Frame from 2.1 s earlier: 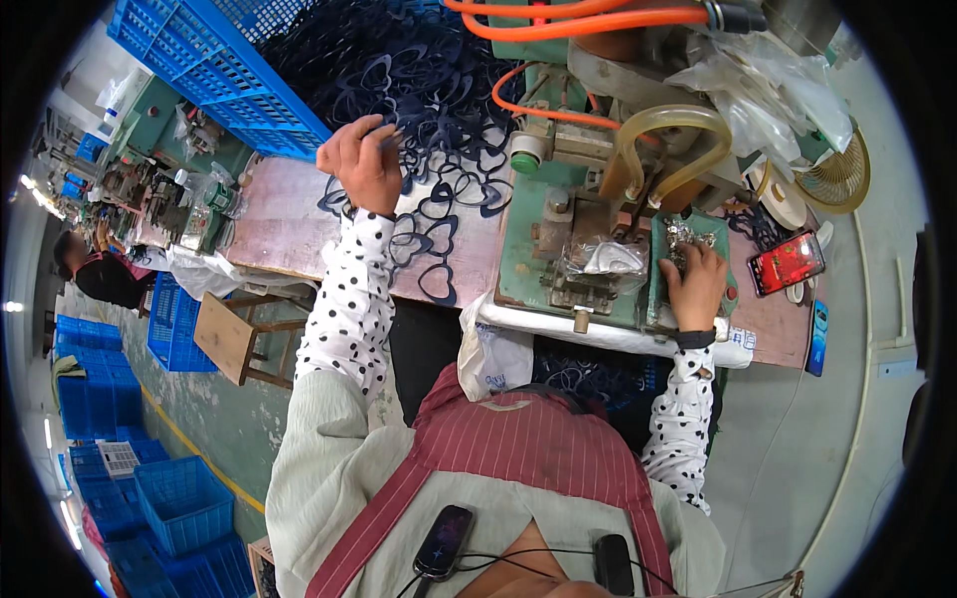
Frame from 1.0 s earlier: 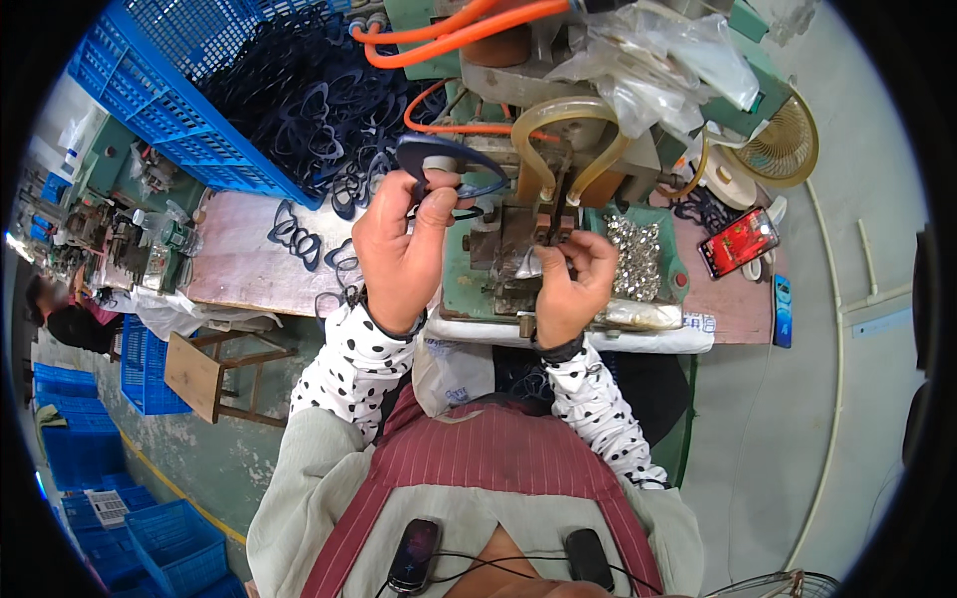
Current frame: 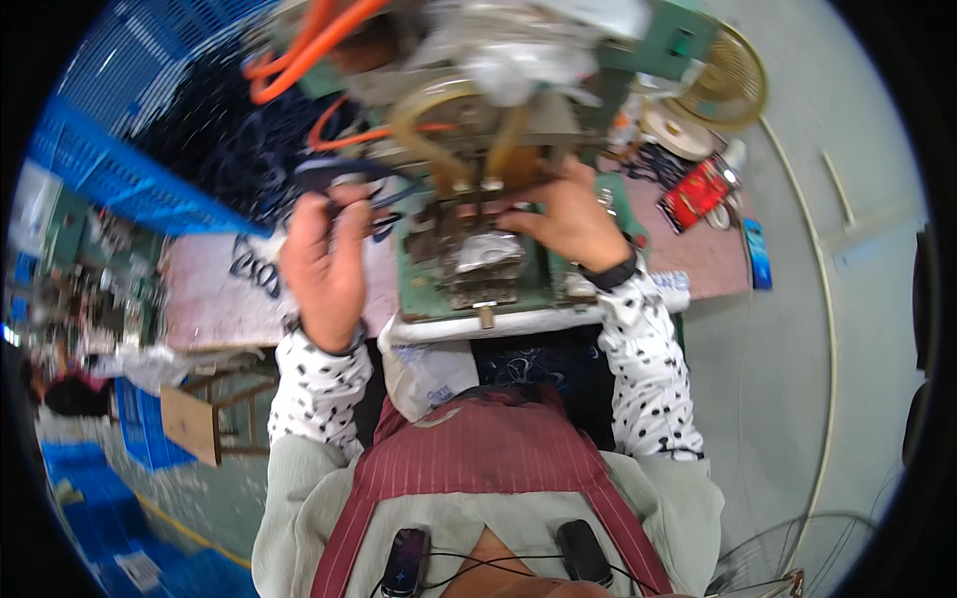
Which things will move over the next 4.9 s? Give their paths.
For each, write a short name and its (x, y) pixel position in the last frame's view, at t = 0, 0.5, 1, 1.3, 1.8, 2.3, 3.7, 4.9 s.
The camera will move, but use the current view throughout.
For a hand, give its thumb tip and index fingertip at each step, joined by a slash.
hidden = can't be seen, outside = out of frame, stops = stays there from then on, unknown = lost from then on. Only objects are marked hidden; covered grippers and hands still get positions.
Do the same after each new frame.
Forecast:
navy heart-shaped glasses frame: (356, 179) (328, 188) (374, 160) (387, 162) (401, 162) (530, 316) (527, 314) hidden
navy heart-shaped glasses frame: hidden hidden hidden hidden hidden (290, 322) (288, 280) (520, 318)
left hand: (359, 205)/(361, 195) (353, 203)/(353, 193) (369, 192)/(368, 185) (373, 195)/(371, 186) (375, 192)/(376, 187) (516, 338)/(534, 318) (302, 281)/(298, 281) (517, 337)/(534, 313)
right hand: (505, 227)/(502, 208) (555, 209)/(556, 199) (495, 235)/(512, 209) (486, 233)/(516, 202) (487, 235)/(525, 206) (591, 210)/(607, 198) (612, 228)/(612, 221) (590, 209)/(607, 187)

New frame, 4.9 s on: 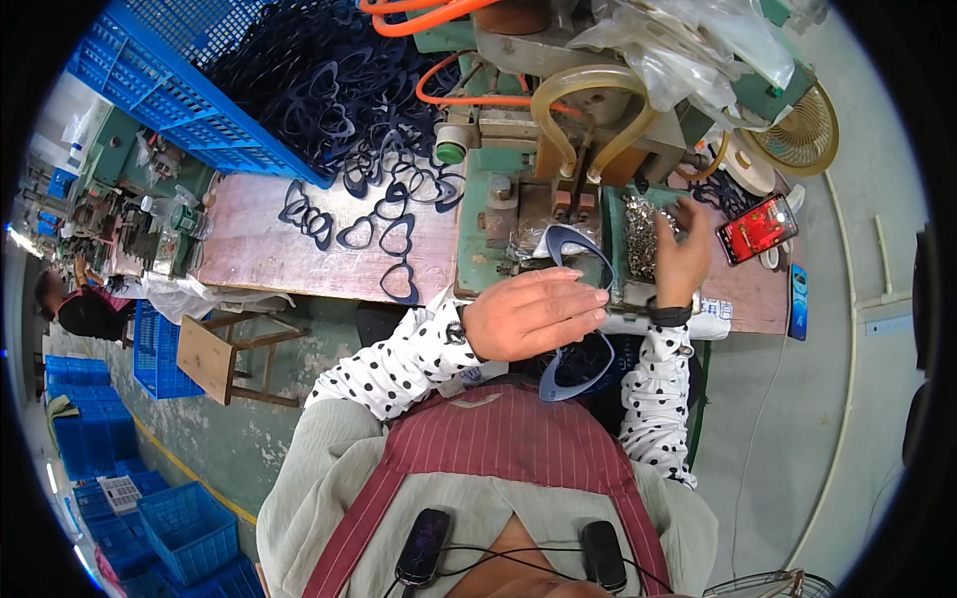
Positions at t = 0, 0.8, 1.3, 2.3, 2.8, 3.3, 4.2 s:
navy heart-shaped glasses frame: (398, 260) (398, 260) (397, 217) (557, 326) (571, 310) (579, 308) (579, 308)
left hand: (573, 333)/(597, 313) (434, 251)/(404, 223) (399, 228)/(390, 222) (560, 339)/(587, 327) (569, 326)/(600, 317) (537, 308)/(548, 281) (419, 212)/(418, 200)
right hand: (656, 221)/(676, 203) (660, 241)/(662, 236) (653, 238)/(655, 230) (567, 227)/(598, 195) (667, 243)/(679, 229) (666, 243)/(667, 236) (656, 241)/(656, 229)

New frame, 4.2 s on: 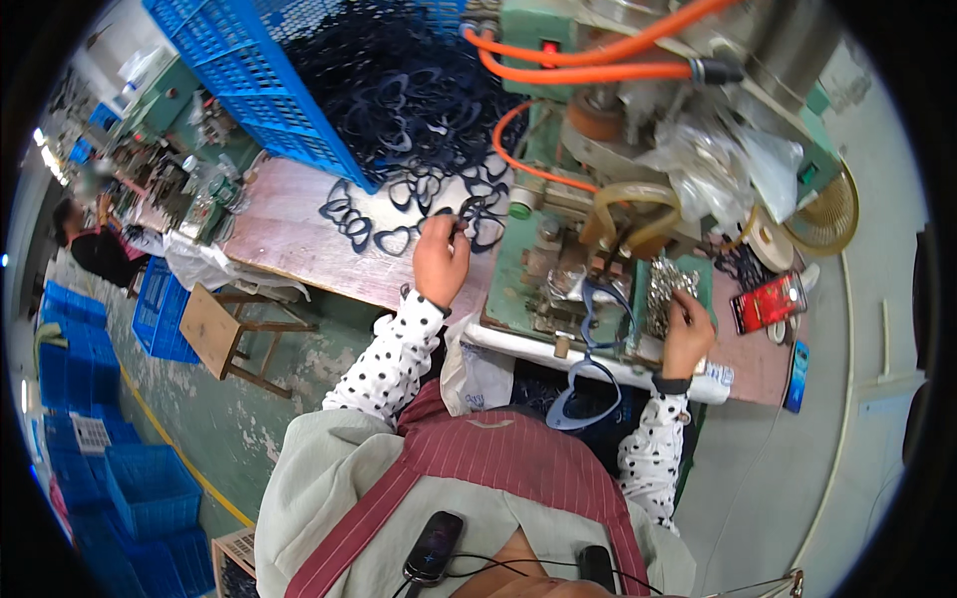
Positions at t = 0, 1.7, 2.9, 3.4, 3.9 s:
navy heart-shaped glasses frame: (461, 224) (593, 354) (593, 354) hidden hidden
navy heart-shaped glasses frame: hidden hidden (433, 222) (490, 293) (500, 203)
left hand: (460, 237)/(462, 225) (515, 221)/(520, 198) (435, 222)/(439, 216) (521, 306)/(542, 257) (530, 203)/(563, 229)
right hand: (672, 301)/(674, 290) (678, 315)/(680, 309) (679, 292)/(681, 284) (612, 280)/(629, 260) (595, 274)/(632, 246)

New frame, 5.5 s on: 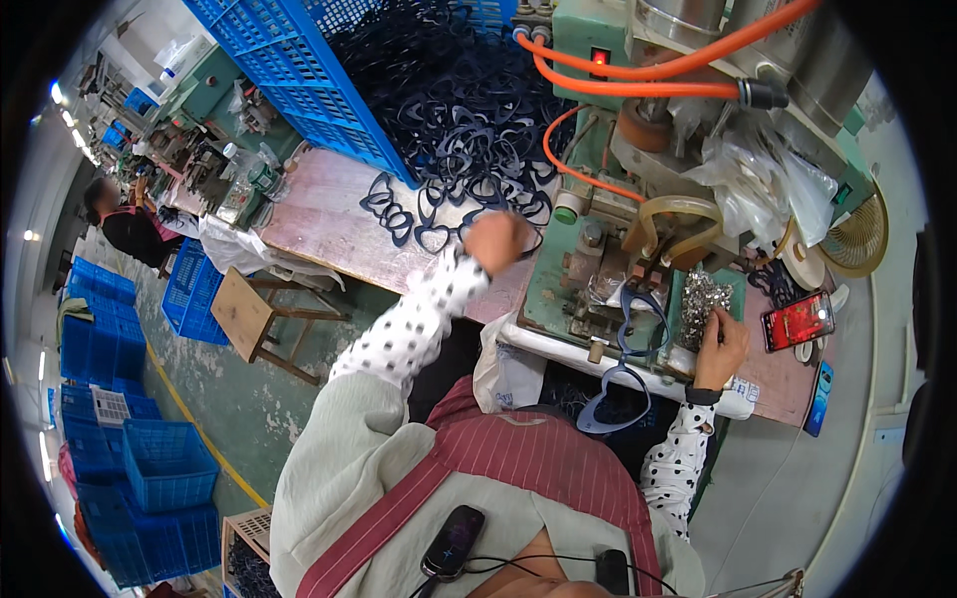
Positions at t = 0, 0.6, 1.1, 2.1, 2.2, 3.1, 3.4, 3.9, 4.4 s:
navy heart-shaped glasses frame: hidden (513, 219) (533, 225) (628, 359) (623, 360) (634, 378) (634, 378) hidden hidden
navy heart-shaped glasses frame: hidden hidden hidden hidden hidden (507, 266) (593, 296) (589, 384) (616, 362)
left hand: (521, 234)/(510, 232) (506, 214)/(511, 206) (518, 223)/(522, 207) (623, 371)/(648, 367) (618, 376)/(639, 364) (525, 260)/(546, 232) (617, 355)/(640, 343) (606, 389)/(635, 388) (618, 377)/(646, 378)
right hand: (711, 319)/(715, 312) (713, 318)/(717, 309) (649, 295)/(665, 279) (711, 321)/(715, 319) (715, 322)/(719, 318) (696, 307)/(700, 297) (658, 307)/(663, 288) (636, 283)/(667, 261) (716, 339)/(729, 329)

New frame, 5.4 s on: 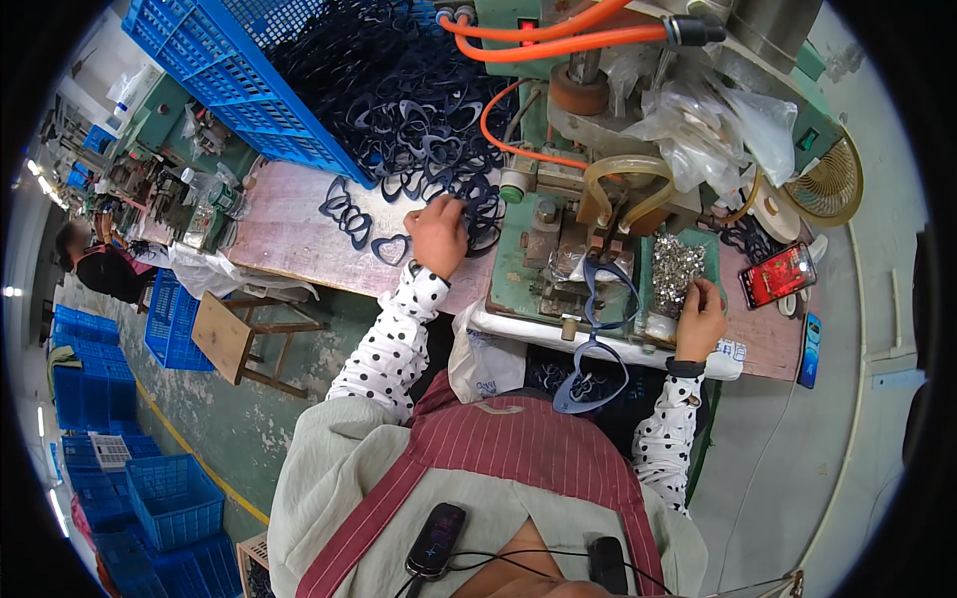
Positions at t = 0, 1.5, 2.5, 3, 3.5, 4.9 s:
navy heart-shaped glasses frame: hidden (495, 155) (598, 333) (598, 333) (598, 333) hidden
navy heart-shaped glasses frame: hidden hidden hidden hidden (406, 178) (508, 170)
left hand: (458, 222)/(462, 205) (521, 188)/(538, 166) (577, 353)/(602, 345) (462, 206)/(451, 199) (412, 191)/(412, 191) (512, 186)/(517, 182)
right hand: (695, 287)/(698, 280) (602, 256)/(640, 232) (689, 285)/(692, 284) (677, 286)/(684, 282) (693, 278)/(698, 274) (704, 281)/(707, 274)

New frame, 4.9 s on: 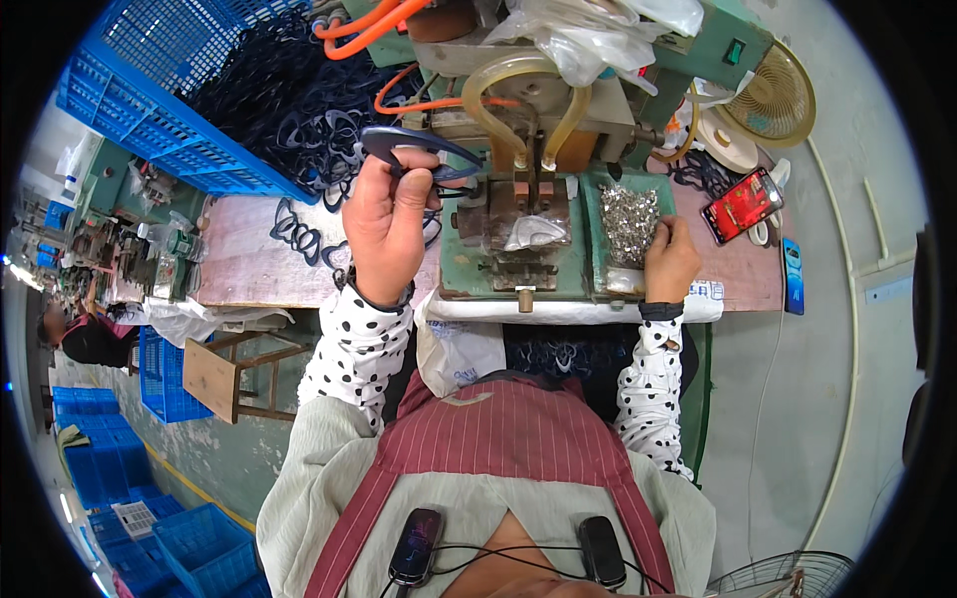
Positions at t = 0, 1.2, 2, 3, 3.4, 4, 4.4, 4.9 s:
navy heart-shaped glasses frame: (420, 154) (497, 285) (552, 303) (552, 304) (552, 304) hidden hidden hidden
navy heart-shaped glasses frame: hidden hidden hidden (413, 208) (424, 226) (563, 305) stops
left hand: (420, 169)/(426, 164) (499, 276)/(525, 253) (548, 315)/(570, 299) (404, 213)/(411, 206) (422, 208)/(424, 188) (556, 324)/(572, 304) (559, 322)/(577, 299) (412, 180)/(398, 166)
right hand: (662, 224)/(664, 216) (538, 220)/(562, 200) (578, 205)/(577, 203) (598, 217)/(596, 205) (557, 224)/(575, 200) (629, 201)/(654, 178) (639, 256)/(655, 239) (654, 233)/(656, 226)

